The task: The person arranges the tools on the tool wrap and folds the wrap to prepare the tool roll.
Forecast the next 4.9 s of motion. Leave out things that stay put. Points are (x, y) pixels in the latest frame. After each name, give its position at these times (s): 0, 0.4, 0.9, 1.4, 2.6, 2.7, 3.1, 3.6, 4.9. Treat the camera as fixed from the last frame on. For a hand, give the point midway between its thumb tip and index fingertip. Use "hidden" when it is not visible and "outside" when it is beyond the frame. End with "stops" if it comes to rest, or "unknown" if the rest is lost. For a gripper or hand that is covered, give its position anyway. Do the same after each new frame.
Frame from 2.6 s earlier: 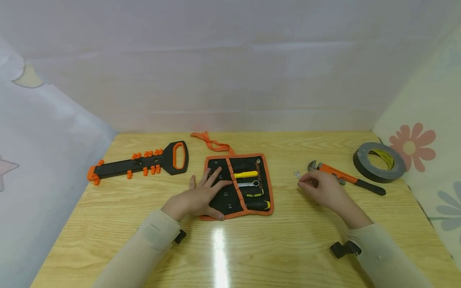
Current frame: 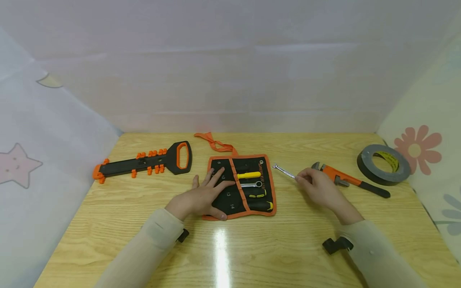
small silver combination wrench: (286, 173) (269, 167) (253, 163) (247, 162) (247, 161) (247, 160) (243, 160) (238, 161) (239, 163)
right hand: (290, 178) (275, 170) (259, 164) (251, 162) (251, 161) (250, 161) (243, 160) (237, 160) (250, 161)

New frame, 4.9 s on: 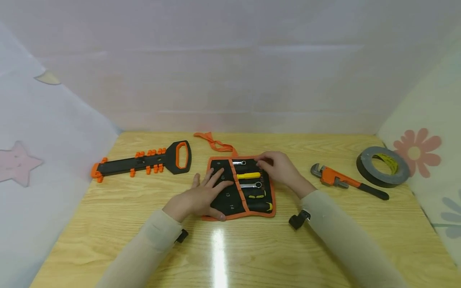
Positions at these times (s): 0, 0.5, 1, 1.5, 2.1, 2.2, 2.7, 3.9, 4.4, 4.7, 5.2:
left hand: (224, 200) (220, 204) (215, 211) (210, 220) (210, 209) (210, 206) (210, 198) (212, 189) (214, 188) (214, 187) (213, 183)
right hand: (250, 162) (262, 186) (261, 207) (260, 209) (258, 209) (258, 209) (258, 206) (259, 192) (258, 187) (254, 192) (253, 187)

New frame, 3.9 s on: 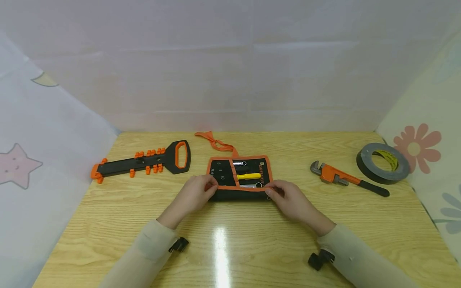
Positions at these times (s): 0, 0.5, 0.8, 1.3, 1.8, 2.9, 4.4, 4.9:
left hand: (212, 188) (213, 187) (214, 186) (213, 183) (218, 188) (222, 185) (220, 175) (221, 174)
right hand: (259, 191) (257, 186) (254, 191) (252, 186) (253, 182) (256, 185) (257, 175) (257, 176)

